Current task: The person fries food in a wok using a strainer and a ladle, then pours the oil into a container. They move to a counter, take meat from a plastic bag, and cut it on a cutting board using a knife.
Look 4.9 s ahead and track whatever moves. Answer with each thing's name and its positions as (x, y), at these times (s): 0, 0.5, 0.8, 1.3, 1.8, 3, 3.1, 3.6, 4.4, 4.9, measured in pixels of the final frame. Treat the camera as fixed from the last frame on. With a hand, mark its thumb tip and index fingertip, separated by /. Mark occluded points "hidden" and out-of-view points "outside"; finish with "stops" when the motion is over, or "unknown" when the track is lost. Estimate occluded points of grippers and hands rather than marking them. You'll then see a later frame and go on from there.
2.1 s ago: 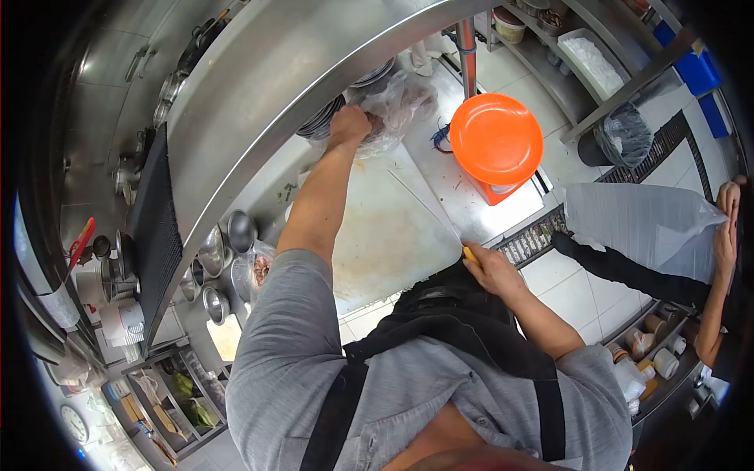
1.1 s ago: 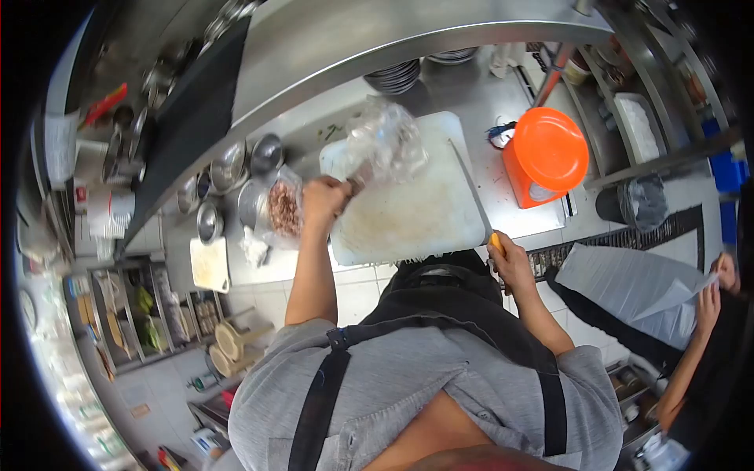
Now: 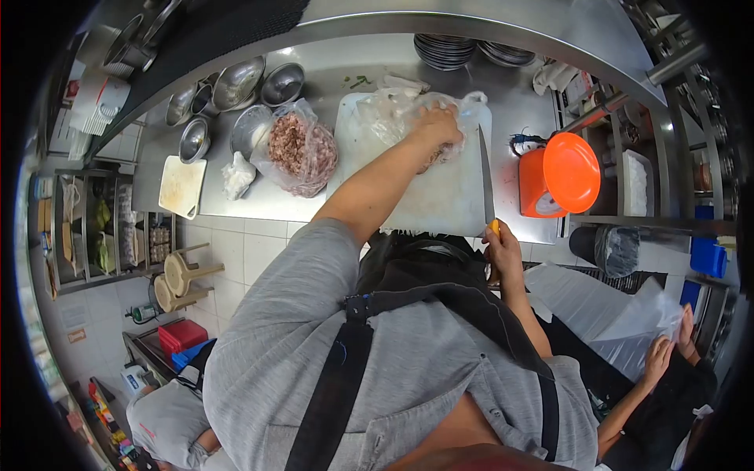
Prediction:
knife with yellow handle: (488, 191) (487, 191) (485, 189) (483, 186) (482, 185) (481, 187) (482, 188) (481, 183) (459, 160) (461, 167)
clear plastic bag: (412, 115) (450, 89) (434, 89) (425, 91) (407, 87) (383, 116) (382, 103) (344, 115) (350, 121) (361, 124)
long strip of meat: (431, 155) (422, 146) (405, 155) stops
left hand: (455, 121)/(451, 107) (456, 77)/(454, 73) (413, 84)/(411, 60) (384, 95)/(379, 88) (355, 77)/(358, 74) (391, 96)/(382, 91) (381, 82)/(377, 76) (349, 89)/(338, 85) (341, 117)/(320, 99) (378, 154)/(376, 133)
right hand: (489, 228)/(490, 219) (490, 228)/(492, 219) (490, 227)/(494, 216) (490, 228)/(494, 216) (490, 227)/(494, 216) (489, 229)/(492, 220) (489, 228)/(492, 219) (488, 226)/(492, 216) (474, 205)/(477, 186) (506, 249)/(509, 241)

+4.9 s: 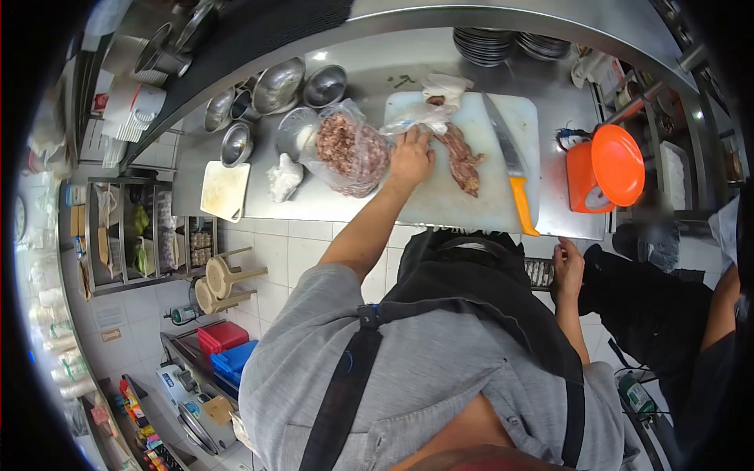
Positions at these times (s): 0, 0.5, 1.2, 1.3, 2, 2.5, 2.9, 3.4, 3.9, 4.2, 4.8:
clear plastic bag: (410, 122) (384, 117) (578, 405) (590, 424) (677, 305) (677, 279) hidden hidden hidden hidden hidden
off-white cloth: (444, 91) (444, 91) (444, 91) (444, 91) (444, 91) (444, 91) (444, 91) (444, 91) (444, 91) (444, 91) (440, 69)
left hand: (430, 152)/(426, 131) (401, 135)/(406, 121) (572, 412)/(578, 418) (587, 425)/(591, 432) (677, 319)/(678, 314) (607, 328)/(606, 324) (558, 331)/(559, 325) (503, 244)/(510, 233) (438, 103)/(426, 95) (416, 113)/(402, 103) (426, 33)/(423, 23)
right hand: (559, 245)/(561, 237) (490, 330)/(489, 332) (524, 396)/(529, 390) (529, 412)/(534, 409) (498, 417)/(496, 416) (564, 420)/(564, 419) (554, 412)/(549, 416) (561, 359)/(556, 368) (527, 214)/(532, 206) (517, 204)/(523, 178) (534, 206)/(541, 180)

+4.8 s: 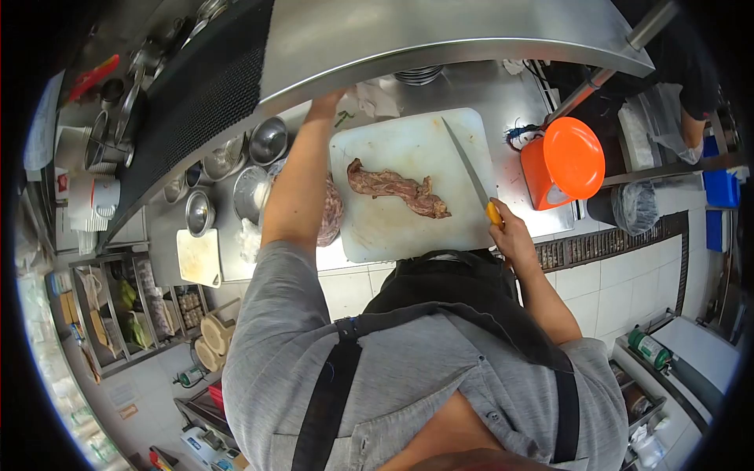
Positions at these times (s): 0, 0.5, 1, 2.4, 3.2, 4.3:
knife with yellow handle: (475, 180) (479, 188) (477, 189) (423, 216) (381, 191) (386, 197)
long strip of meat: (398, 187) (398, 187) (399, 191) (403, 170) stops
left hand: (351, 69)/(346, 59) (316, 83)/(317, 79) (360, 166)/(357, 156) (376, 202)/(372, 193) (376, 212)/(373, 205) (374, 202)/(372, 197)
right hand: (494, 223)/(496, 195) (493, 236)/(497, 211) (484, 235)/(489, 221) (444, 252)/(450, 243) (398, 218)/(403, 213) (407, 225)/(411, 219)

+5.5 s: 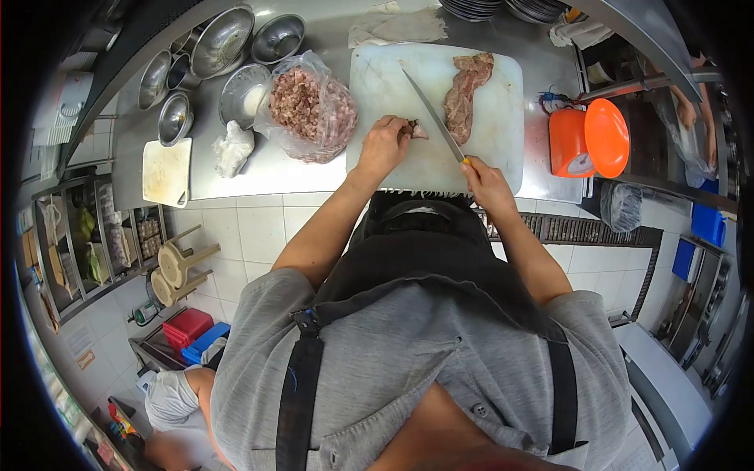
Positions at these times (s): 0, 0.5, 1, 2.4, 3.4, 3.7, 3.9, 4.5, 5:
knife with yellow handle: (442, 127) (425, 133) (425, 128) (398, 118) (436, 118) (462, 121) (460, 120) (445, 110) (439, 116)
small piece of meat: (413, 130) (416, 130) (417, 125) (413, 131) (415, 128) (424, 127) (426, 128) (405, 154) (410, 154)
left hand: (404, 132)/(405, 123) (408, 130)/(409, 124) (408, 130)/(408, 124) (407, 135)/(406, 130) (404, 135)/(413, 117) (413, 132)/(427, 117) (413, 136)/(425, 122) (407, 159)/(395, 150) (416, 122)/(424, 114)
right hand: (465, 163)/(466, 161) (456, 167)/(457, 164) (455, 164)/(457, 162) (425, 150)/(427, 146) (455, 151)/(453, 149) (486, 164)/(487, 159) (477, 167)/(479, 159) (466, 151)/(467, 144) (457, 149)/(455, 155)

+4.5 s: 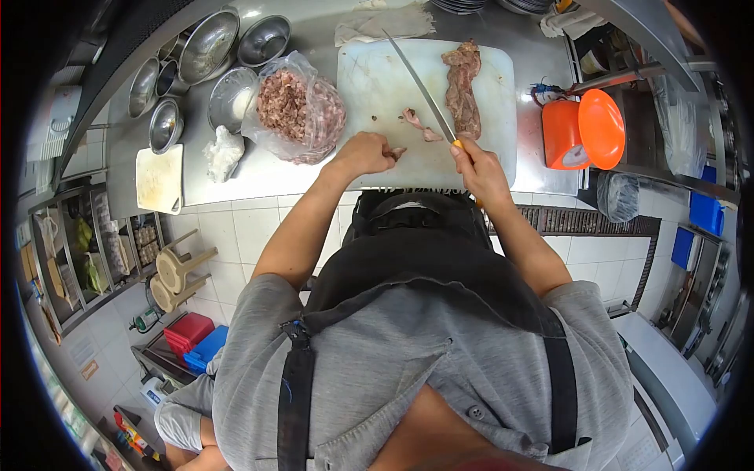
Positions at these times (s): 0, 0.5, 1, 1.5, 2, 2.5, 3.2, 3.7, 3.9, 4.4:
knife with yellow handle: (434, 106) (428, 112) (420, 107) (412, 108) (408, 109) (401, 120) (404, 130) stops
small piece of meat: (395, 152) (400, 151) hidden hidden hidden (394, 150) (408, 146) stops
left hand: (396, 157)/(384, 148) (405, 119)/(412, 111) (404, 134)/(407, 126) (404, 137)/(405, 131) (402, 136)/(401, 129) (384, 154)/(386, 140) (396, 146)/(399, 133) (401, 147)/(403, 138) stops
right hand: (456, 147)/(457, 140) (447, 145)/(446, 151) (444, 144)/(446, 138) (440, 148)/(440, 140) (436, 149)/(437, 145) (430, 153)/(434, 153) (436, 163)/(439, 162) (435, 162)/(438, 162) (434, 162)/(438, 161) (440, 165)/(442, 163)

